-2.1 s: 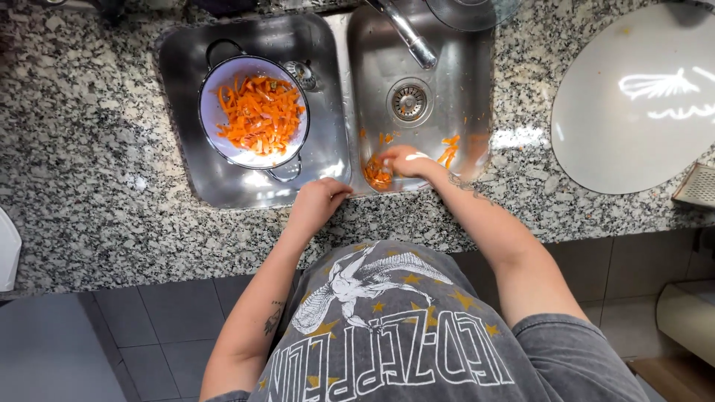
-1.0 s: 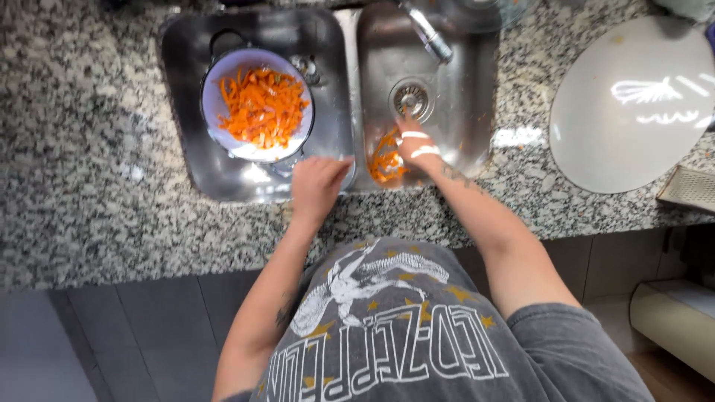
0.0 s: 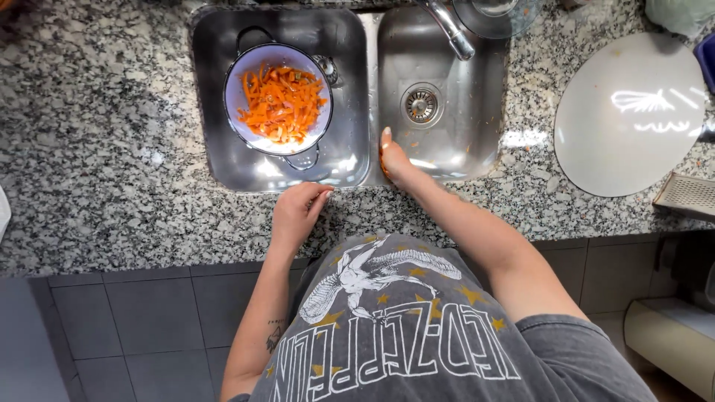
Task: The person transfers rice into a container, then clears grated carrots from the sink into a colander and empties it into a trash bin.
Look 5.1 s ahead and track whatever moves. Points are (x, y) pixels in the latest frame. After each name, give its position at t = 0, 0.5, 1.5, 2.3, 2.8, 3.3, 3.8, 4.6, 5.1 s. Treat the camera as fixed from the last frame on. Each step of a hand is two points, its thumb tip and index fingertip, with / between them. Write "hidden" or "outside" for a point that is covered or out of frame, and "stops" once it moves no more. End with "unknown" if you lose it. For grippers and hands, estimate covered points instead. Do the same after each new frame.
small clump of carrot scraps: hidden hidden hidden hidden hidden hidden (386, 154) (392, 172) (387, 162)
left hand: (328, 191)/(333, 189) (285, 218)/(289, 216) (255, 207)/(256, 216) stops
right hand: (381, 130)/(383, 150) (357, 159)/(383, 162) (338, 85)/(337, 75) (377, 56)/(384, 41) (397, 117)/(385, 95) (402, 155)/(404, 123) (388, 96)/(380, 68) (409, 179)/(410, 182) (388, 167)/(383, 148)

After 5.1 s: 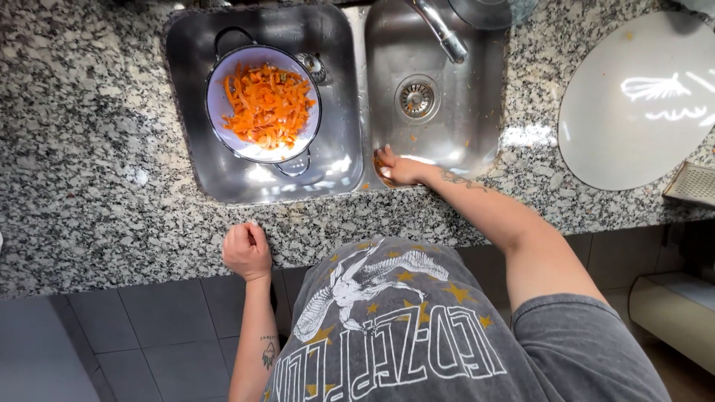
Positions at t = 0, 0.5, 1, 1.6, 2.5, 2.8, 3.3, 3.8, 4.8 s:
left hand: (252, 225)/(253, 235) (250, 227)/(253, 237) (249, 230)/(252, 239) (293, 205)/(290, 210) (369, 187)/(366, 184) (324, 154)/(317, 154) (285, 138)/(276, 128) (351, 148)/(345, 148) (268, 183)/(273, 186)
right hand: (384, 173)/(379, 153) (370, 172)/(376, 167) (372, 161)/(375, 151) (355, 112)/(350, 105) (384, 182)/(383, 182) (328, 140)/(324, 137) (403, 117)/(384, 102) (391, 180)/(392, 145) (295, 155)/(286, 152)

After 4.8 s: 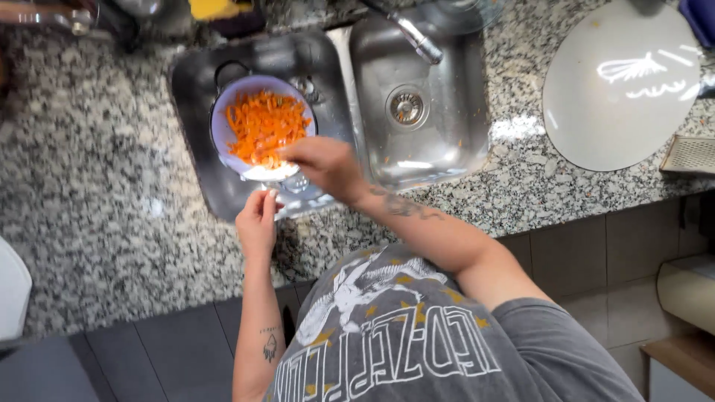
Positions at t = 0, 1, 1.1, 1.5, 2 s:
lavender enamel colander: (263, 127) (234, 138) (202, 155) (275, 137) (311, 144)
left hand: (271, 192)/(277, 194) (214, 199)/(208, 197) (186, 216)/(183, 217) (245, 200)/(236, 193) (295, 198)/(264, 168)
right hand: (292, 160)/(284, 158) (365, 121)/(364, 95) (359, 129)/(360, 103) (328, 171)/(327, 154) (351, 201)/(350, 199)

